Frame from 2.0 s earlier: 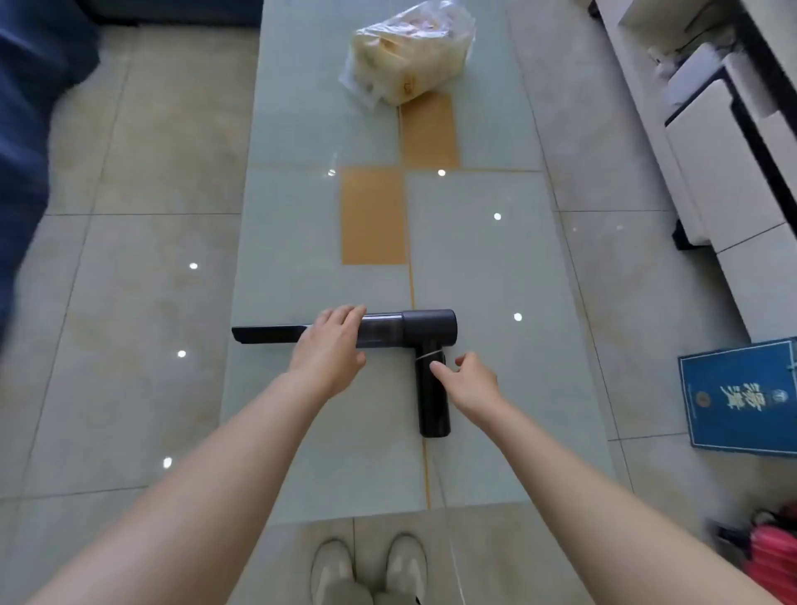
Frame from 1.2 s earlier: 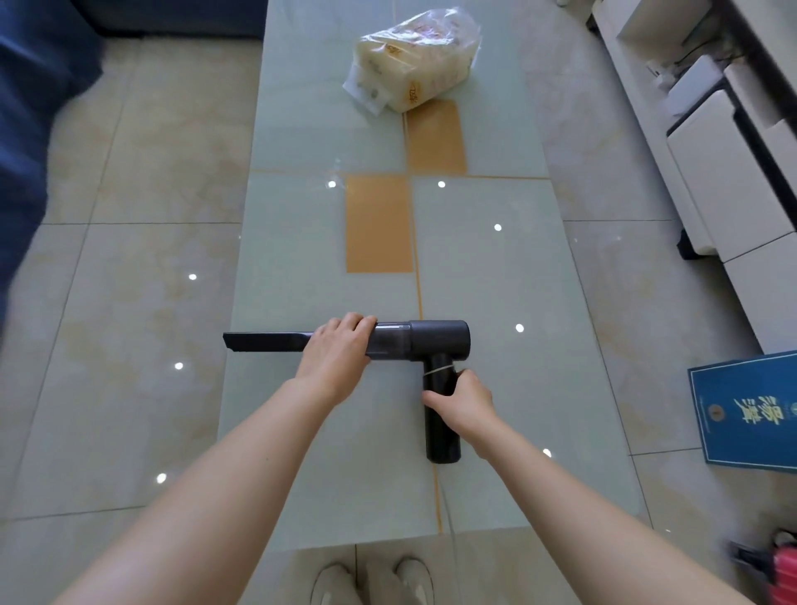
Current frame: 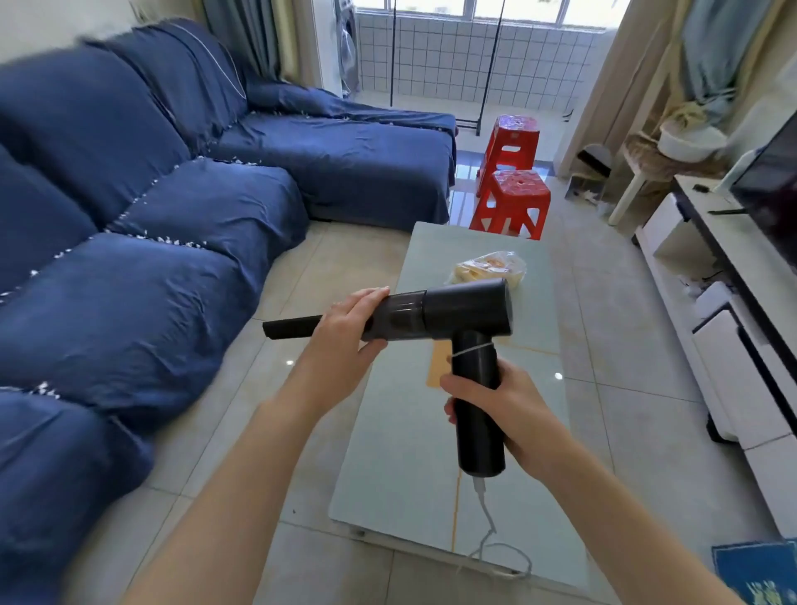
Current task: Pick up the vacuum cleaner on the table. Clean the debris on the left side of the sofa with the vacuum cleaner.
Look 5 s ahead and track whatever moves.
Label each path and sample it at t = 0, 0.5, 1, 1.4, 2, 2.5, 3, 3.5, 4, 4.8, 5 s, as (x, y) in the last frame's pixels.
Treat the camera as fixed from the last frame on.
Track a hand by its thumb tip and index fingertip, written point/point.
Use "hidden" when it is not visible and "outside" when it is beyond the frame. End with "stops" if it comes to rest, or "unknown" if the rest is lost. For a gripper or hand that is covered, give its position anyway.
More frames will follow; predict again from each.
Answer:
black handheld vacuum cleaner: (441, 314) (360, 269) (110, 258) outside outside outside outside outside outside outside outside
left hand: (380, 337)/(383, 285) (310, 314)/(279, 256) (164, 381)/(176, 371) outside outside outside outside outside outside outside outside
right hand: (439, 383)/(449, 371) (398, 315)/(368, 334) (156, 303)/(152, 322) outside outside outside outside outside outside outside outside

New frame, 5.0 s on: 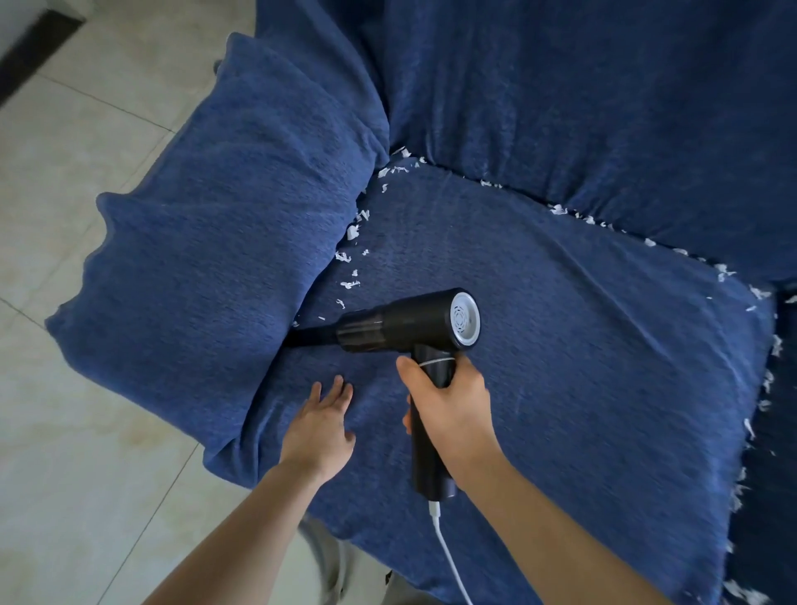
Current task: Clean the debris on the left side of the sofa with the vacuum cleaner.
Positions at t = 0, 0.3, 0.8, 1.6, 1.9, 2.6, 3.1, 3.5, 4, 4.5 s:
black handheld vacuum cleaner: (408, 323) (426, 318) (444, 315) (467, 304) (422, 308) (423, 309) (427, 307) (450, 314) (498, 316) (498, 281)
left hand: (349, 421)/(348, 375) (359, 399)/(360, 355) (385, 403)/(363, 359) (399, 399)/(377, 357) (400, 399)/(374, 361) (397, 399)/(373, 359) (402, 411)/(381, 355) (412, 397)/(389, 355) (431, 378)/(400, 339) (434, 361)/(403, 322)
right hand: (399, 359)/(413, 367) (418, 354)/(433, 361) (437, 352)/(454, 362) (461, 341)/(475, 354) (411, 340)/(428, 350) (410, 344)/(421, 348) (415, 340)/(426, 346) (442, 350)/(454, 354) (490, 357)/(504, 359) (492, 318)/(505, 321)

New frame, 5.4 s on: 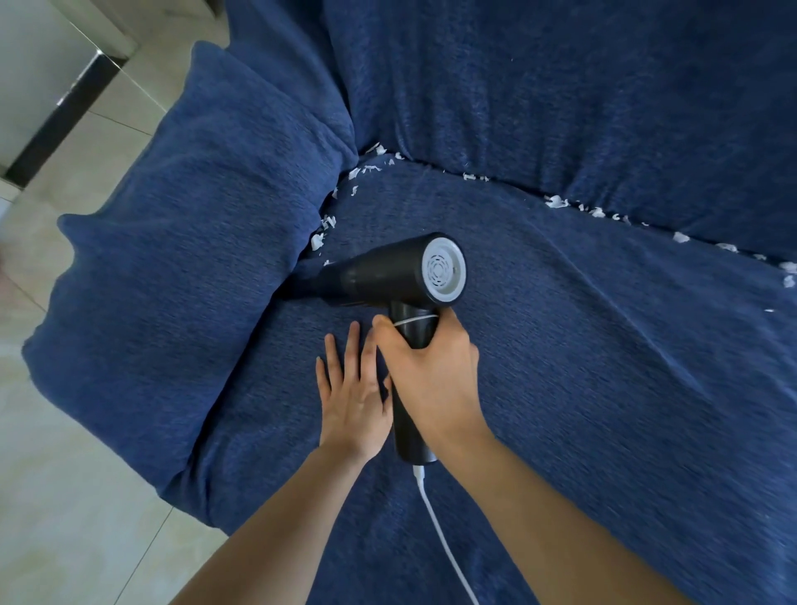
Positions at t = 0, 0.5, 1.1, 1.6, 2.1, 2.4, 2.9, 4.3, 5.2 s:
black handheld vacuum cleaner: (384, 276) (455, 264) (452, 233) (479, 236) (449, 220) (465, 209) (442, 212) (473, 152) (457, 135)
left hand: (397, 381)/(366, 326) (398, 353)/(373, 307) (400, 328)/(377, 290) (407, 316)/(380, 277) (401, 313)/(379, 269) (405, 296)/(385, 255) (401, 297)/(384, 253) (404, 270)/(390, 229) (397, 259)/(398, 212)
right hand: (378, 317)/(399, 319) (439, 310)/(458, 321) (431, 274)/(448, 282) (465, 287)/(482, 300) (430, 259)/(446, 266) (444, 245)/(457, 254) (422, 245)/(432, 254) (448, 178)/(460, 196) (428, 171)/(442, 188)

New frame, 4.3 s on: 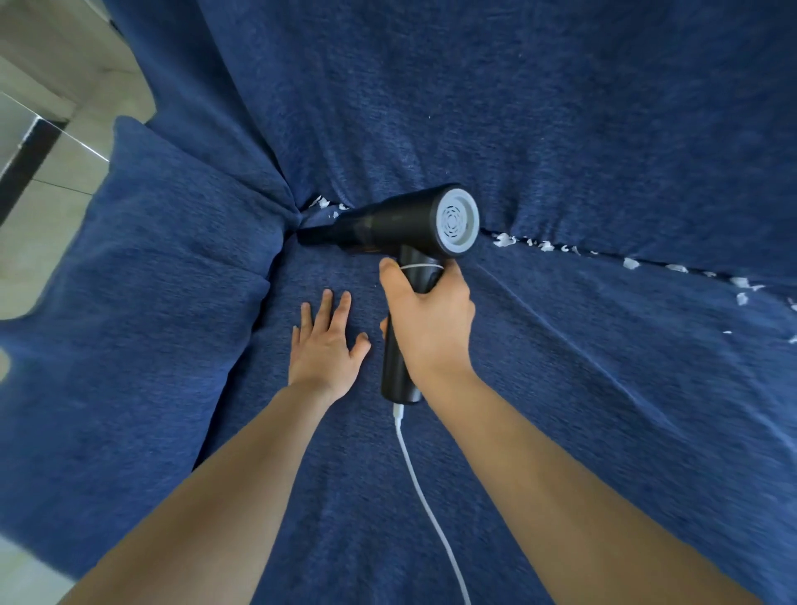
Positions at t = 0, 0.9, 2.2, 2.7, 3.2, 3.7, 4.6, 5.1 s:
black handheld vacuum cleaner: (401, 223) (379, 211) (368, 207) (363, 197) (439, 231) (402, 281) (481, 289) (450, 268)
left hand: (361, 330)/(341, 289) (352, 319)/(347, 270) (354, 319)/(348, 271) (354, 321)/(347, 273) (378, 337)/(383, 281) (388, 333)/(378, 285) (416, 356)/(416, 297) (416, 357)/(415, 297)
right hand: (377, 256)/(397, 266) (355, 251)/(374, 265) (346, 246)/(370, 260) (346, 236)/(373, 250) (418, 282)/(447, 286) (399, 341)/(443, 324) (481, 355)/(531, 341) (463, 333)/(510, 306)

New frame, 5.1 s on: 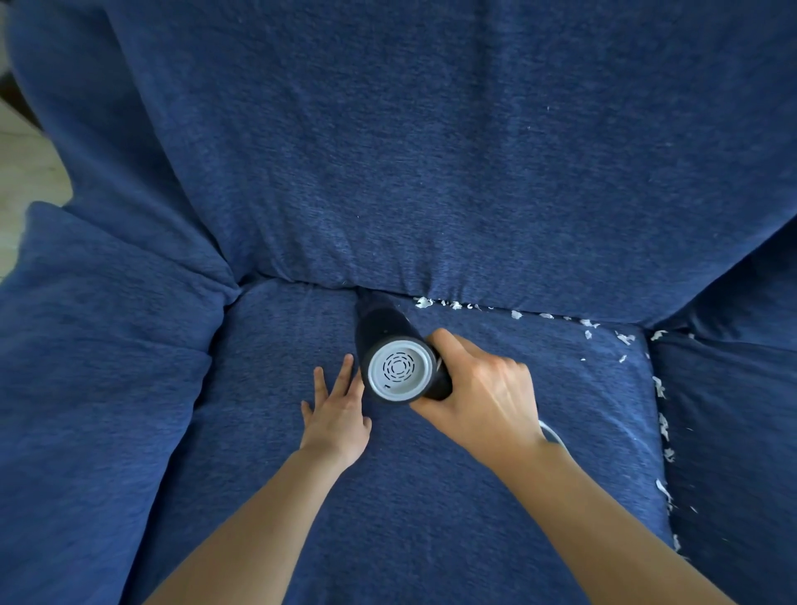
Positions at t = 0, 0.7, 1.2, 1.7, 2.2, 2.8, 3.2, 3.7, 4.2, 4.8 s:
black handheld vacuum cleaner: (389, 338) (432, 352) (526, 377) (503, 355) (551, 370) (537, 370) (525, 349) (601, 385) (605, 375) (683, 395)
left hand: (362, 411)/(356, 357) (374, 417)/(373, 364) (415, 440)/(405, 379) (424, 420)/(408, 379) (443, 410)/(420, 369) (457, 416)/(420, 372) (465, 419)/(419, 380) (489, 432)/(438, 391) (495, 432)/(448, 394) (531, 442)/(479, 404)
right hand: (404, 386)/(435, 362) (450, 407)/(484, 385) (539, 439)/(585, 412) (523, 416)/(555, 389) (564, 430)/(607, 408) (559, 425)/(582, 399) (553, 406)/(582, 370) (642, 440)/(653, 412) (626, 436)/(670, 397) (729, 454)/(738, 424)

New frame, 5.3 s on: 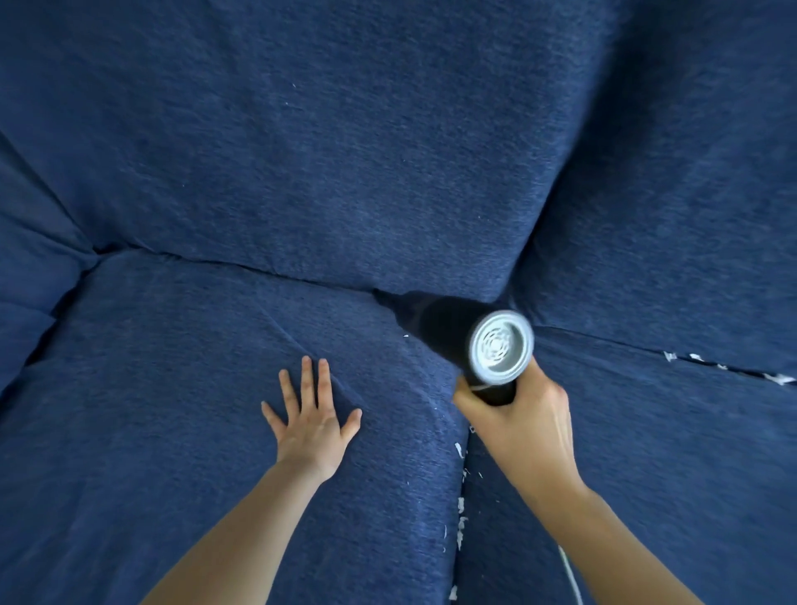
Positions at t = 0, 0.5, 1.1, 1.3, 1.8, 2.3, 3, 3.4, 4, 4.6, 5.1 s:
black handheld vacuum cleaner: (452, 327) (501, 332) (489, 329) (512, 342) (548, 382) (450, 304) (553, 350) (560, 337) (606, 342) (649, 364) (658, 360)
left hand: (360, 407)/(321, 361) (401, 405)/(368, 356) (400, 407)/(368, 357) (400, 407)/(368, 357) (400, 409)/(370, 360) (398, 408)/(369, 359) (421, 410)/(405, 358) (428, 415)/(409, 362) (428, 419)/(412, 370) stops
right hand: (454, 385)/(478, 369) (488, 378)/(503, 392) (469, 361)/(477, 370) (488, 383)/(496, 398) (517, 428)/(530, 448) (435, 344)/(446, 351) (531, 397)/(545, 418) (543, 381)/(558, 394) (591, 385)/(604, 398) (635, 408)/(644, 424) (642, 408)/(652, 424)

